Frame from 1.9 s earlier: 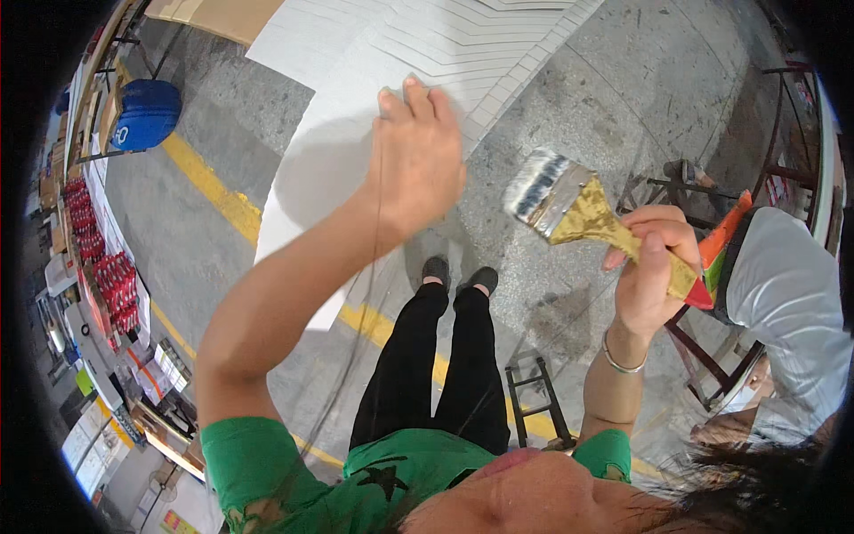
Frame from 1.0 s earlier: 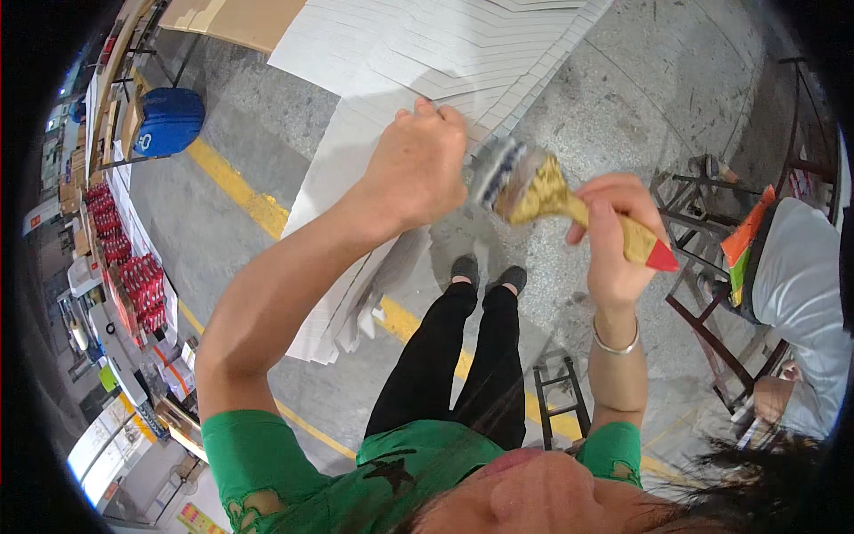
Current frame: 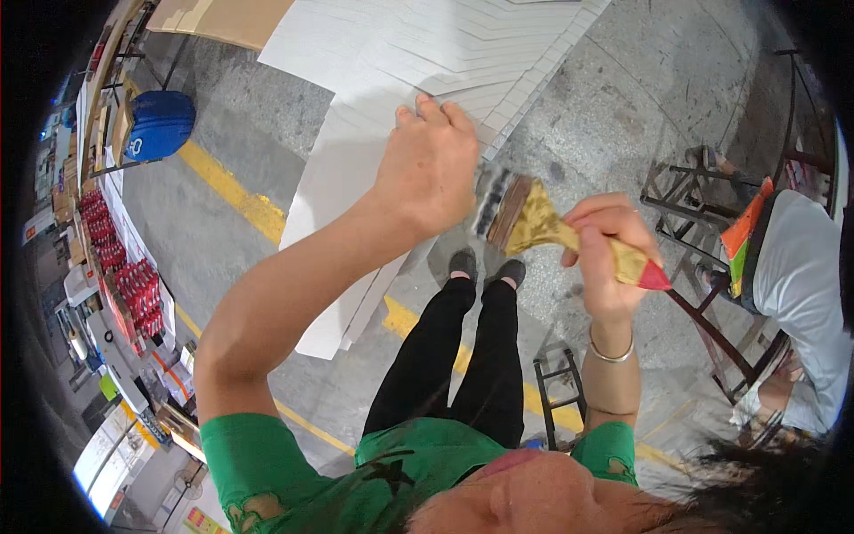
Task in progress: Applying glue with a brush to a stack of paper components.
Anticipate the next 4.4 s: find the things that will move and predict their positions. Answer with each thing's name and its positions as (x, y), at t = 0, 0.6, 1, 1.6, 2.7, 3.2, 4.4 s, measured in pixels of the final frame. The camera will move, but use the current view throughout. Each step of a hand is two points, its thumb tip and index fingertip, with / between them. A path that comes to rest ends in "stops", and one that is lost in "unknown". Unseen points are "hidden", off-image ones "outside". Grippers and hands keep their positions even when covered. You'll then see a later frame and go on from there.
yellow glue brush with red tip: (550, 227) (533, 217) (544, 221) (540, 234) hidden hidden hidden
left hand: (445, 170)/(439, 110) (445, 169)/(438, 109) (445, 170)/(438, 116) (442, 175)/(442, 116) outside unknown

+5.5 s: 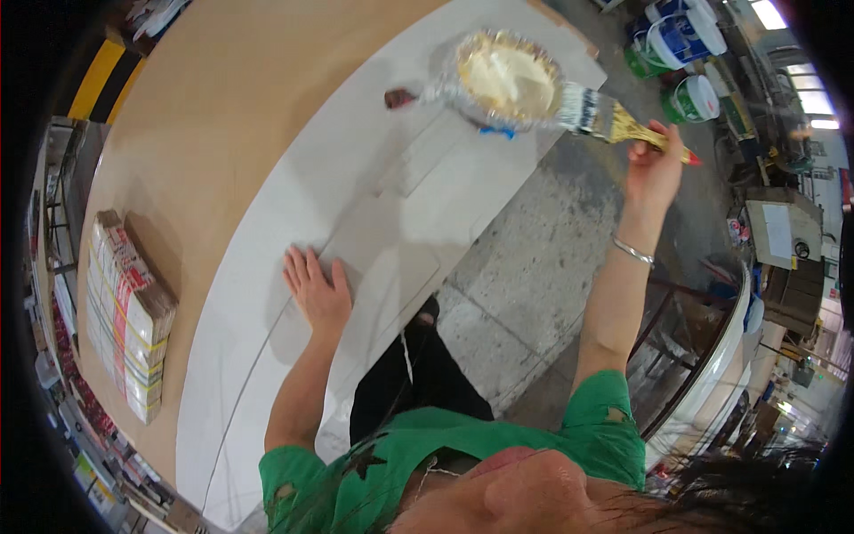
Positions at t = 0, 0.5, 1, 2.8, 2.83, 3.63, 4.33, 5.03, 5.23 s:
yellow glue brush with red tip: (622, 124) (555, 292) (522, 326) (446, 349) (450, 347) (484, 313) (496, 300) (471, 320) (472, 326)
left hand: (338, 264)/(308, 248) (359, 275)/(337, 246) (408, 299)/(397, 272) (399, 298)/(395, 292) stops
right hand: (674, 129)/(652, 126) (605, 301)/(572, 306) (567, 333)/(548, 333) (487, 327)/(481, 332) (488, 328)/(481, 334) (518, 296)/(512, 302) (533, 281)/(523, 287) (503, 309)/(499, 315) (497, 320)/(492, 325)

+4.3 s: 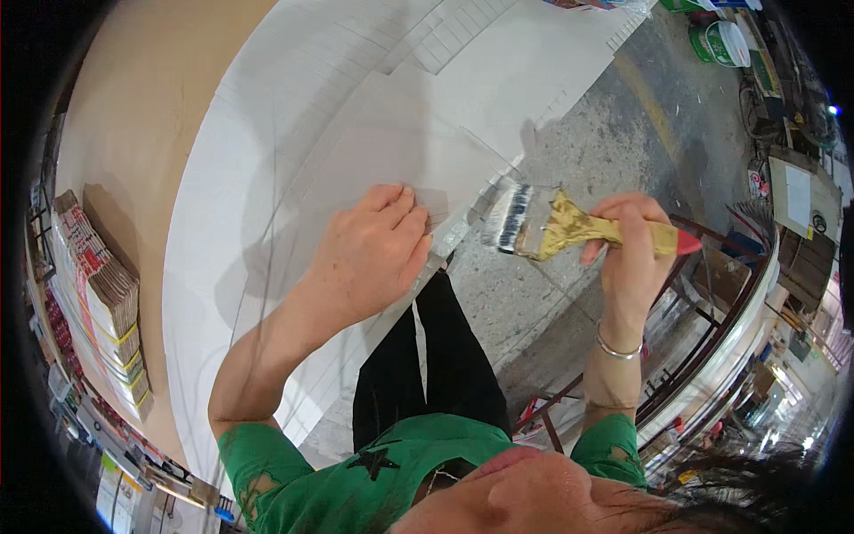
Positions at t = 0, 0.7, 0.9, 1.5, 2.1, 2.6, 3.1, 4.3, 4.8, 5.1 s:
yellow glue brush with red tip: (576, 227) (542, 257) (546, 267) (580, 241) (557, 240) (564, 233) (481, 326) (417, 402) (401, 409) (397, 404)
left hand: (421, 239)/(420, 215) (421, 234)/(419, 217) (422, 229)/(420, 216) (379, 296)/(357, 250) (358, 298)/(349, 285) (368, 296)/(353, 284) (372, 290)/(353, 286) (367, 296)/(353, 286) (334, 347)/(325, 342) (341, 347)/(328, 344)
right hand: (632, 202)/(616, 209) (594, 240)/(586, 250) (585, 258)/(577, 265) (648, 250)/(624, 248) (612, 247)/(592, 246) (628, 236)/(608, 238) (537, 315)/(523, 321) (449, 395)/(442, 397) (434, 401)/(430, 404) (440, 400)/(431, 402)

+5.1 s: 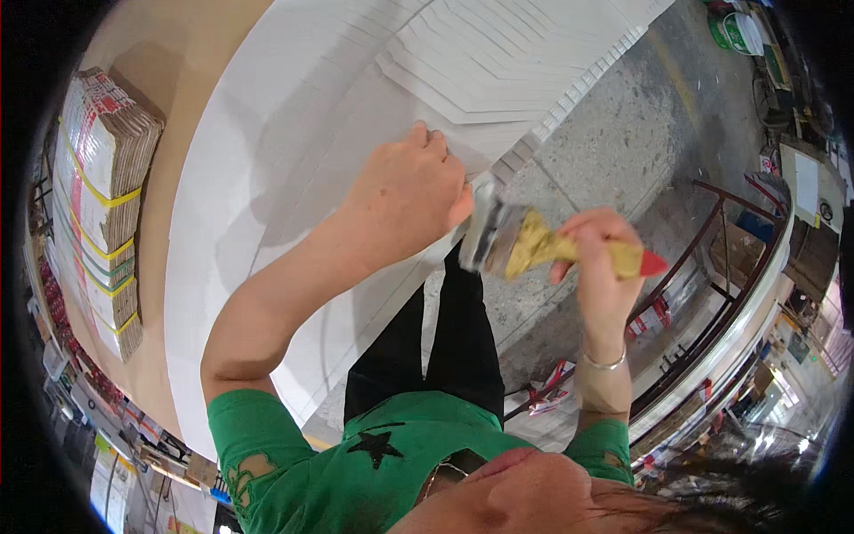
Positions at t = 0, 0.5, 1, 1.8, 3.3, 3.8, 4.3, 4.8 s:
yellow glue brush with red tip: (544, 244) (580, 227) (555, 264) (504, 292) (431, 363) (455, 354) (396, 410) (397, 402)
left hand: (453, 189)/(436, 184) (463, 183)/(435, 182) (405, 232)/(389, 230) (417, 231)/(393, 234) (375, 288)/(358, 290) (341, 332)/(331, 316) (342, 336)/(335, 327) (344, 335)/(335, 328)
right hand: (609, 220)/(595, 229) (622, 229)/(610, 236) (611, 261)/(594, 261) (544, 299)/(537, 301) (449, 368)/(451, 369) (494, 362)/(483, 362) (416, 402)/(415, 403) (417, 406)/(421, 404)

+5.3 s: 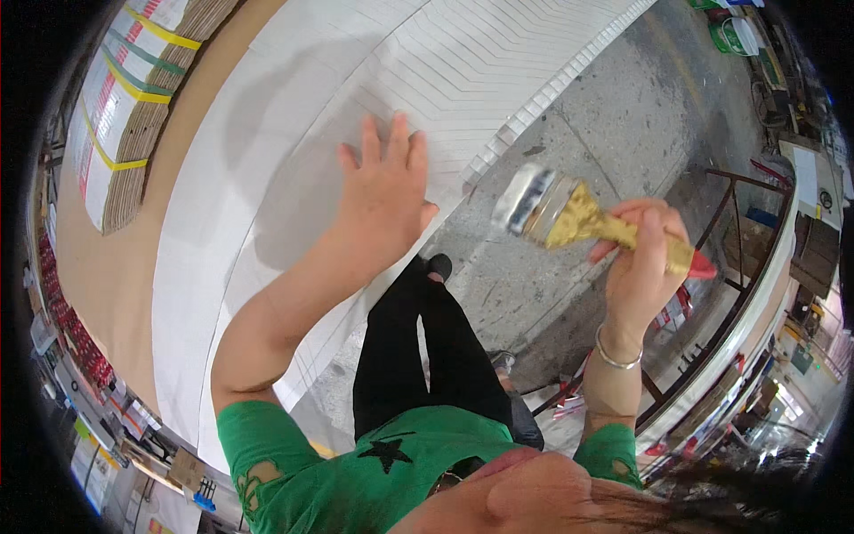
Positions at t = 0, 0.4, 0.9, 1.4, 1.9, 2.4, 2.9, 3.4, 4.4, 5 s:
yellow glue brush with red tip: (590, 222) (558, 212) (505, 267) (485, 263) (470, 296) (468, 333) (413, 351) (405, 378) (366, 420) (349, 439)
left hand: (429, 176)/(416, 160) (414, 185)/(396, 188) (422, 183)/(400, 188) (386, 235)/(365, 229) (389, 235)/(369, 234) (342, 276)/(329, 265) (347, 279)/(330, 284) (323, 322)/(306, 313) (305, 356)/(292, 343) (298, 361)/(287, 356)
right hand: (641, 211)/(625, 214) (592, 199)/(582, 203) (543, 242)/(538, 247) (525, 260)/(518, 262) (501, 302)/(495, 305) (508, 339)/(501, 337) (446, 350)/(442, 349) (430, 386)/(426, 384) (379, 425)/(377, 426) (366, 448)/(364, 447)

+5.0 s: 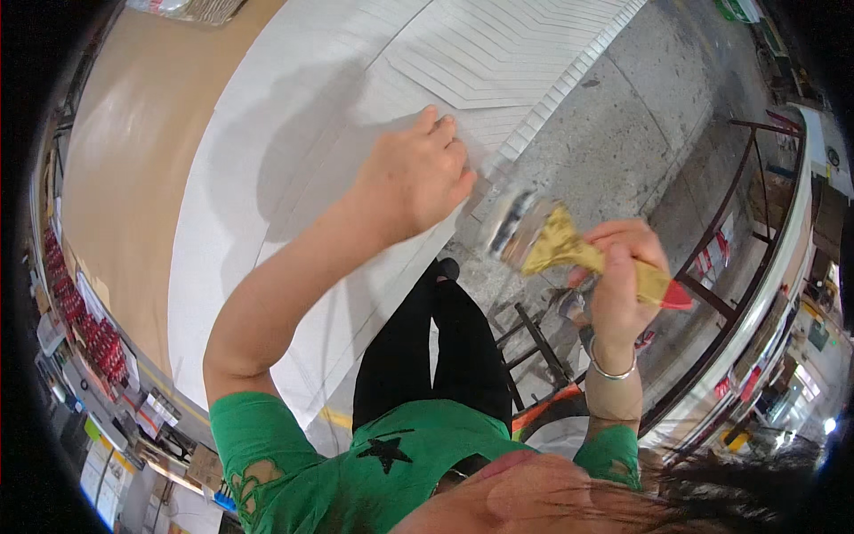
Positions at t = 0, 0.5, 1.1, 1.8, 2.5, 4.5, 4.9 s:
yellow glue brush with red tip: (568, 247) (517, 254) (489, 289) (451, 331) (420, 369) (379, 417) (352, 436)
left hand: (450, 179)/(435, 171) (407, 211)/(390, 216) (417, 219)/(394, 215) (379, 258)/(357, 259) (342, 313)/(332, 307) (305, 369)/(296, 360) (309, 372)/(301, 369)
right hand: (605, 243)/(597, 249) (563, 238)/(561, 241) (529, 282)/(520, 287) (479, 326)/(483, 327) (449, 364)/(451, 371) (394, 437)/(398, 435) (370, 442)/(374, 443)

